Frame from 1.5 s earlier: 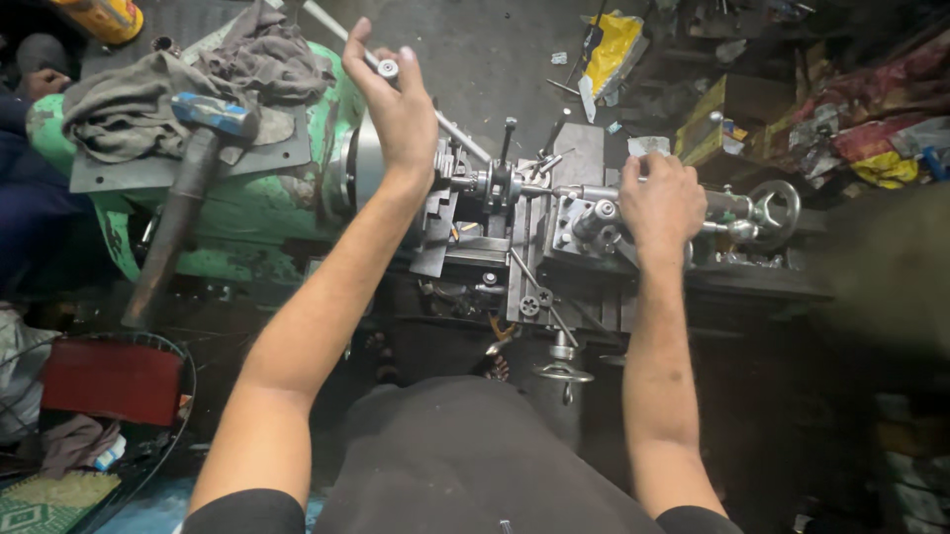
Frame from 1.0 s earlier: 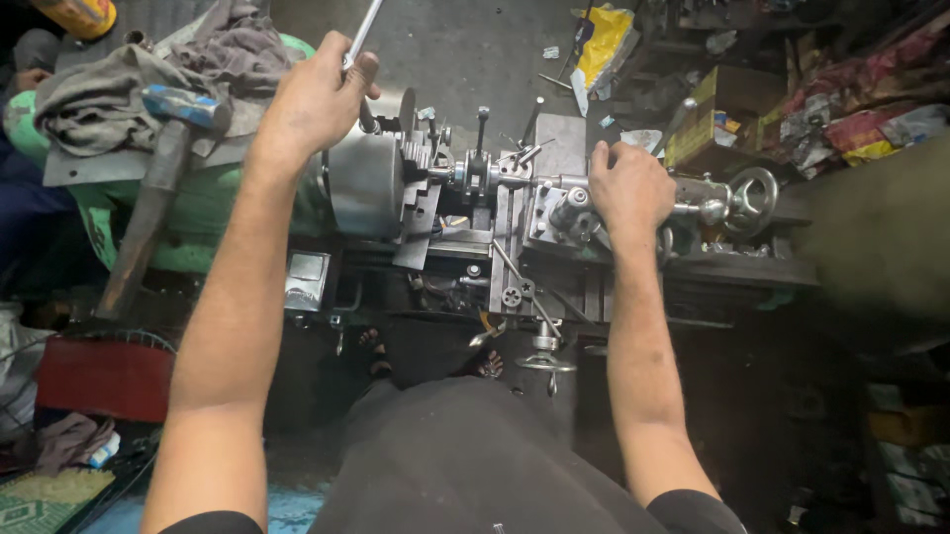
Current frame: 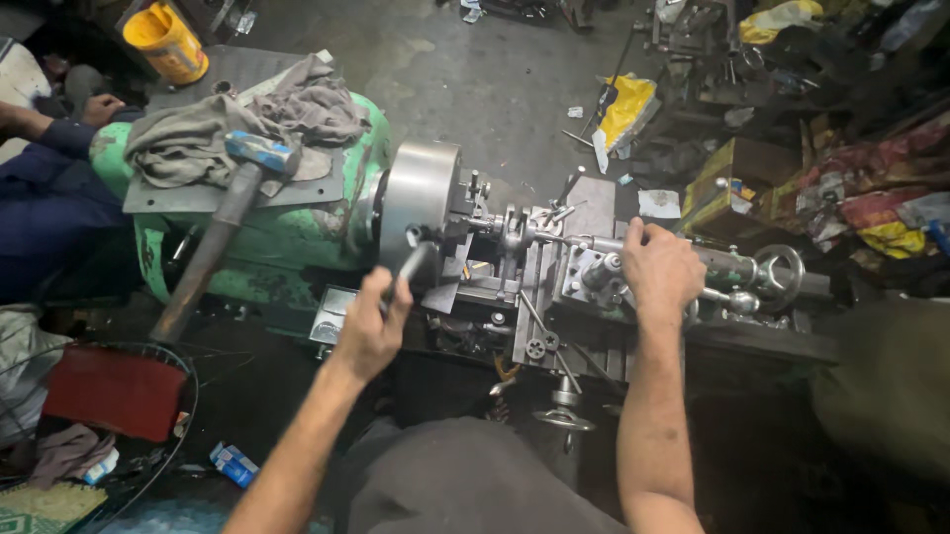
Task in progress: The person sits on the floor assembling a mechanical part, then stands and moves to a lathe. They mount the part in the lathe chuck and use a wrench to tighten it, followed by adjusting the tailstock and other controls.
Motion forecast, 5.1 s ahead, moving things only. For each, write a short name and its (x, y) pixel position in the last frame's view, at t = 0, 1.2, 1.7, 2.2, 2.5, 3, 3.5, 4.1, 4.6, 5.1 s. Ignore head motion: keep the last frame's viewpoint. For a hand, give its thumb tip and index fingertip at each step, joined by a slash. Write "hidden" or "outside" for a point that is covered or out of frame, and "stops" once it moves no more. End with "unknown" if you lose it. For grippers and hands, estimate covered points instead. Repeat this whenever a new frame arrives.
steel T-handle chuck key: (404, 271) (434, 176) (412, 211) (409, 246) (401, 306) (394, 344) (393, 362) (473, 408) (473, 409) (480, 406)
round steel lathe chuck: (420, 208) (432, 227) (428, 219) (433, 218) (435, 215) (431, 222) (426, 226) stops
left hand: (406, 291)/(396, 281) (445, 192)/(429, 176) (374, 234)/(366, 235) (299, 153)/(332, 194) (344, 191)/(351, 224) (365, 266)/(322, 288) (369, 331)/(355, 345) (322, 327)/(315, 326) (359, 351)/(321, 315) (379, 322)/(375, 308)
right hand: (636, 221)/(646, 236) (643, 221)/(654, 227) (427, 211)/(441, 172) (429, 258)/(446, 256) (417, 333)/(422, 284) (411, 382)/(388, 345) (403, 395)/(384, 364) (474, 424)/(470, 399) (473, 423)/(469, 400) (481, 423)/(483, 410)

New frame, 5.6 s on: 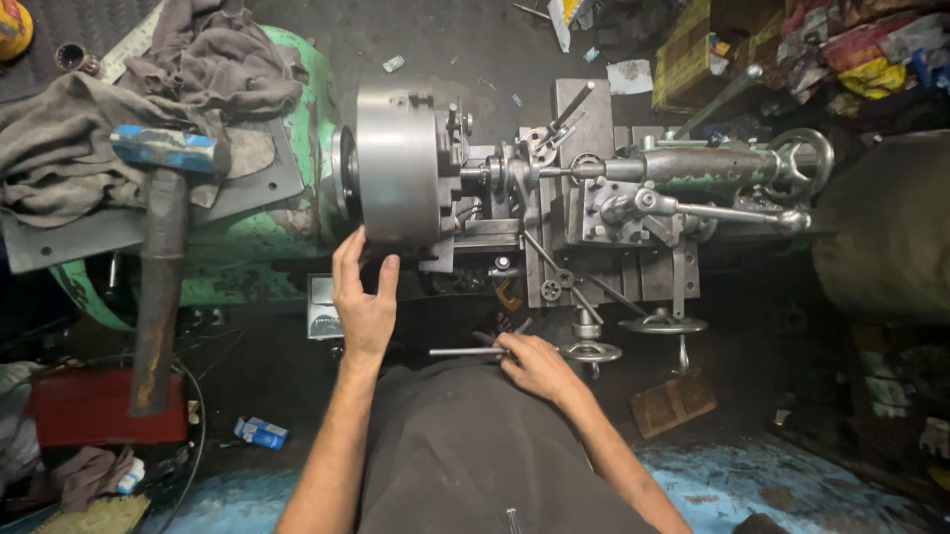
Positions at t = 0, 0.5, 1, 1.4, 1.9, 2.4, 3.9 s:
steel T-handle chuck key: (497, 350) (503, 343) (520, 333) (546, 210) (435, 74) (389, 54) (389, 16)
round steel lathe chuck: (401, 166) (399, 170) (405, 170) (411, 159) (421, 152) (398, 202) (400, 181)
left hand: (390, 254)/(363, 227) (387, 262)/(379, 233) (376, 158)/(357, 124) (401, 226)/(381, 236) (398, 232)/(391, 215) (381, 167)/(343, 122) (422, 27)/outside
right hand: (505, 362)/(500, 348) (509, 355)/(504, 340) (501, 337)/(509, 327) (514, 200)/(520, 200) (407, 74)/(432, 72) (379, 84)/(400, 56) (646, 96)/(657, 69)

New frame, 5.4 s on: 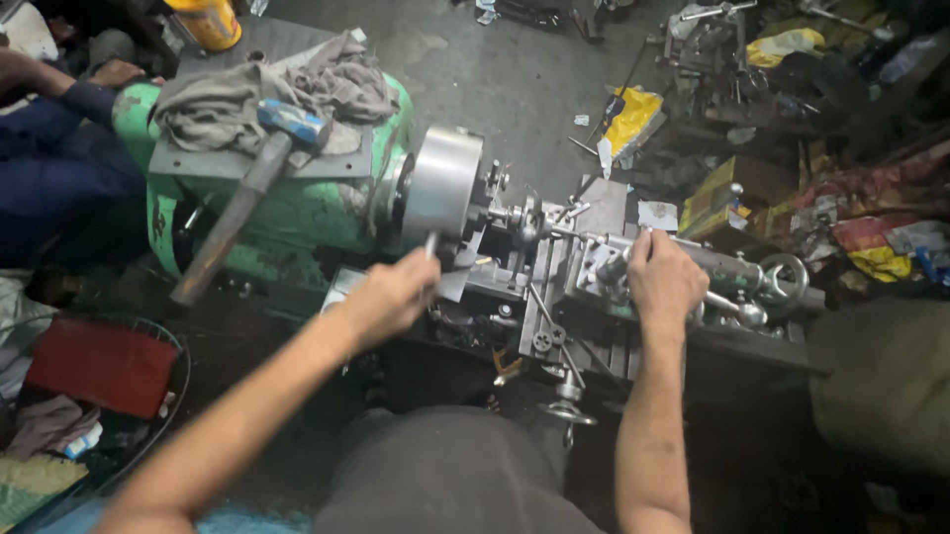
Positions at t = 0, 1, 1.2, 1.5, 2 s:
steel T-handle chuck key: (426, 260) (433, 191) (443, 246) (437, 261) (436, 258)
left hand: (432, 291)/(430, 279) (447, 204)/(433, 198) (457, 253)/(440, 242) (449, 284)/(441, 250) (433, 268)/(427, 246)
right hand: (646, 232)/(651, 245) (642, 236)/(645, 248) (601, 228)/(605, 223) (468, 261)/(442, 235) (476, 230)/(500, 213)

